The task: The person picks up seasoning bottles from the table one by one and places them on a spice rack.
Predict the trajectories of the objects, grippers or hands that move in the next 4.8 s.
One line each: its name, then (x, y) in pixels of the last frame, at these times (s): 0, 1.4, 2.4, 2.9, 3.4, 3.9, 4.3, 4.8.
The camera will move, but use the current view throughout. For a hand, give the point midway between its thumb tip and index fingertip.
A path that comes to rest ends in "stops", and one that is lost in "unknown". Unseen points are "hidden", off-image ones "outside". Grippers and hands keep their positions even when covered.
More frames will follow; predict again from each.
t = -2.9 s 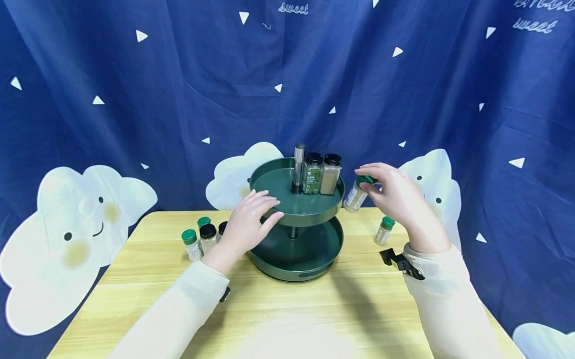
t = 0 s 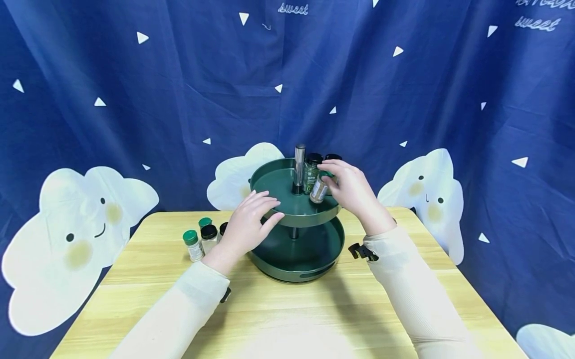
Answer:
right hand: (318, 173) (313, 171) (315, 171) (316, 172) (317, 171) (319, 172) (324, 174) (330, 178)

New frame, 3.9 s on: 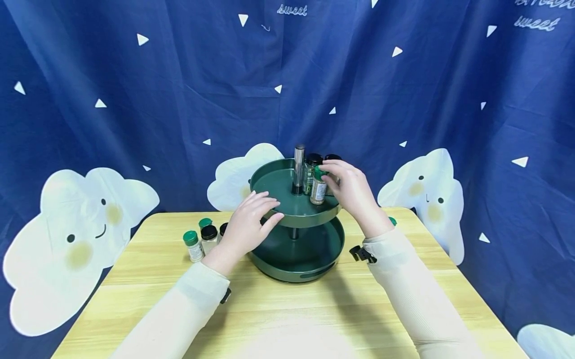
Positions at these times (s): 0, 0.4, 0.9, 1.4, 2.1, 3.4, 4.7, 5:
right hand: (319, 172) (323, 174) (329, 179) (333, 183) (340, 192) (355, 199) (369, 205) (371, 206)

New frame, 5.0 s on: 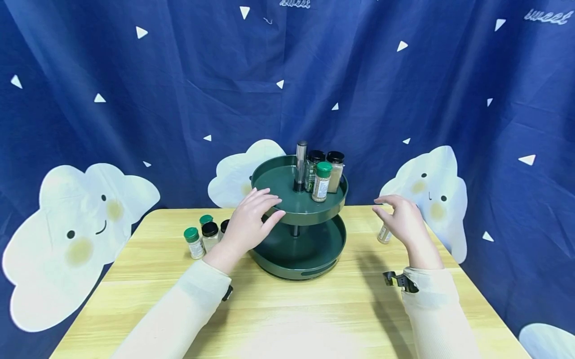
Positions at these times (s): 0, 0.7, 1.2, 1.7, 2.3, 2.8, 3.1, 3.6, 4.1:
right hand: (374, 204) (380, 205) (381, 208) (384, 210) (386, 213) (387, 215) stops

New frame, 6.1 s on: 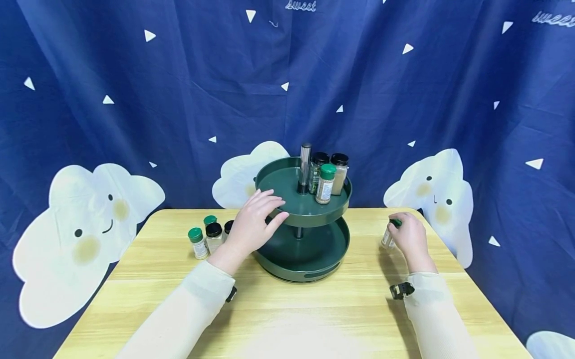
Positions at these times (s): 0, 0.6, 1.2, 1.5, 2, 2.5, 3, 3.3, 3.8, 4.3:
green-capped seasoning bottle: (390, 234) (389, 229) (385, 224) (384, 221) (383, 215) (380, 210) (375, 201) (371, 193) (365, 184) (356, 180)
right hand: (391, 221) (389, 216) (386, 208) (384, 206) (383, 199) (381, 193) (376, 184) (372, 177) (368, 168) (361, 164)

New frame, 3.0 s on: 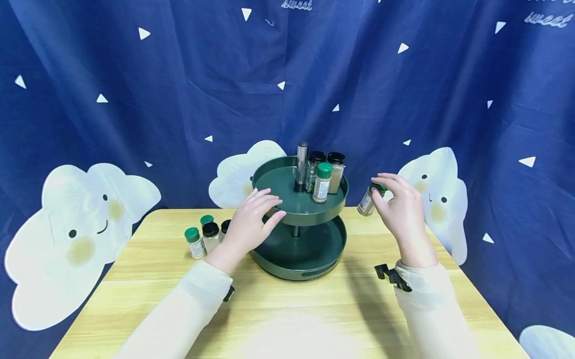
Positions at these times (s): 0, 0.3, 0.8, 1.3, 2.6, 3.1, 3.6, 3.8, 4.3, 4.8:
green-capped seasoning bottle: (371, 199) (367, 192) (361, 183) (352, 179) (339, 186) stops
right hand: (373, 183) (369, 176) (364, 167) (357, 163) (340, 169) stops

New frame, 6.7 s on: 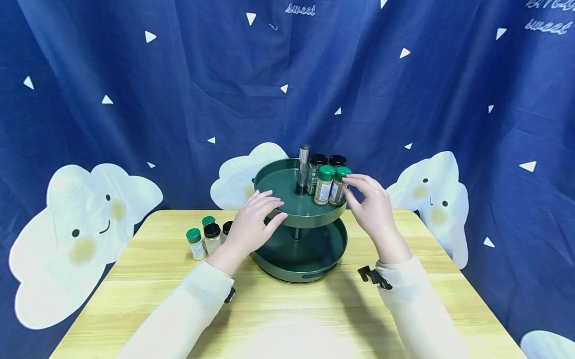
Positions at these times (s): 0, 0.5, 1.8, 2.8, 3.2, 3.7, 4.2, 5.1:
right hand: (342, 184) (343, 197) (338, 221) (332, 241) (329, 249) (327, 256) (325, 263) (323, 270)

